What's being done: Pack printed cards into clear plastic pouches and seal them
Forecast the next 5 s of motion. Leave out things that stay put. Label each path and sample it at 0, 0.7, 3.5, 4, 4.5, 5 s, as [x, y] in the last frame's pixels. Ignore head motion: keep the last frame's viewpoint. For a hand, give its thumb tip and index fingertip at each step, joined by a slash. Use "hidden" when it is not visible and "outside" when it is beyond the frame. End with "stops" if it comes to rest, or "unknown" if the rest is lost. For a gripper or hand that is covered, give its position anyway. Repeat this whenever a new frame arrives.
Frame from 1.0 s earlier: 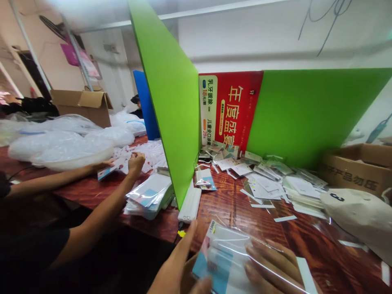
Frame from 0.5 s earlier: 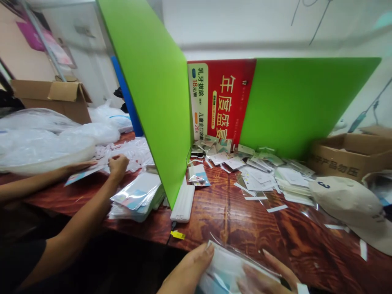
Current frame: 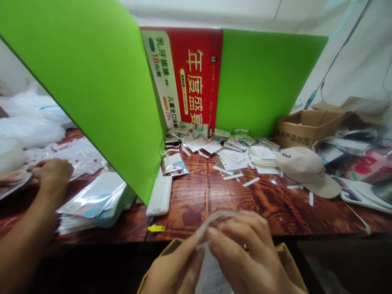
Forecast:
printed card in clear plastic pouch: [213, 261] [197, 282] hidden hidden hidden hidden
printed card in clear plastic pouch: hidden hidden hidden [212, 153] [195, 161] [207, 226]
white adhesive backing strip: [216, 216] [270, 200] hidden hidden hidden hidden
right hand: [223, 244]/[211, 235] [280, 187]/[273, 189] [319, 226]/[286, 220] [200, 158]/[200, 155] [210, 162]/[203, 149] [240, 250]/[222, 237]

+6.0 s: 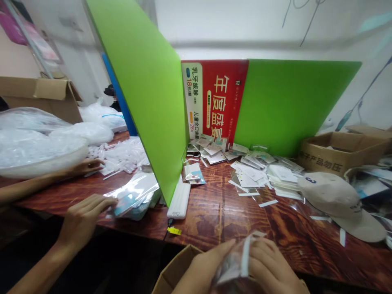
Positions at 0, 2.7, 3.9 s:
printed card in clear plastic pouch: [234, 265] [223, 268] outside
left hand: [229, 265]/[243, 242] [229, 266]/[231, 254] [197, 261]/[198, 254]
right hand: [238, 274]/[228, 259] [231, 245]/[218, 243] [224, 258]/[221, 256]

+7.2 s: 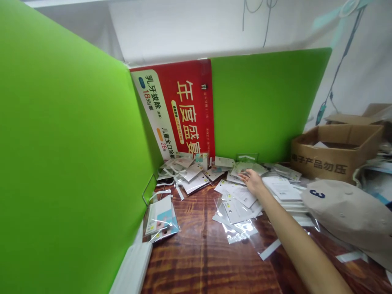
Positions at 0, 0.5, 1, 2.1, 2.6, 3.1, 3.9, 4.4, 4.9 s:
printed card in clear plastic pouch: [246, 171] [215, 245] hidden hidden hidden hidden hidden hidden hidden
right hand: [244, 165]/[243, 166] outside unknown

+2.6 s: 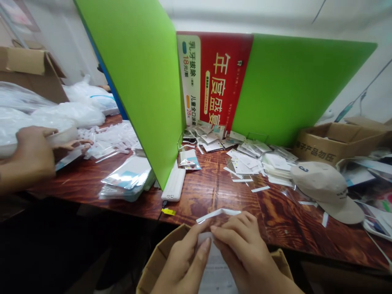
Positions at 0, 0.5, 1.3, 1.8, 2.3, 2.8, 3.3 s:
printed card in clear plastic pouch: [216, 265] [218, 274] [199, 279] [205, 293] outside [201, 292] [207, 293]
left hand: [207, 241]/[209, 221] [211, 253]/[219, 229] [195, 240]/[195, 236] [204, 250]/[203, 244] [198, 261]/[198, 267] [190, 252]/[191, 238] outside/[197, 246]
right hand: [221, 238]/[212, 239] [217, 237]/[208, 231] [228, 255]/[226, 258] [221, 253]/[216, 257] [233, 272]/[224, 264] [231, 277]/[221, 257] [219, 265]/[214, 236]

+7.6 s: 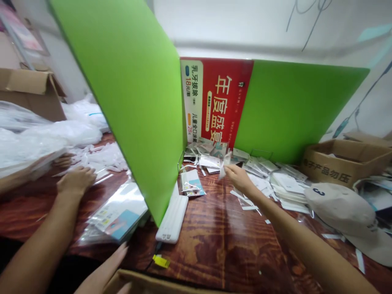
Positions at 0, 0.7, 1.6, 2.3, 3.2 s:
printed card in clear plastic pouch: [225, 165] outside outside outside outside
white adhesive backing strip: hidden [272, 293] outside [236, 277] hidden
left hand: [169, 231]/[163, 205] [198, 289]/[223, 246] outside outside outside
right hand: [219, 169]/[220, 169] outside outside [250, 264]/[244, 276] outside

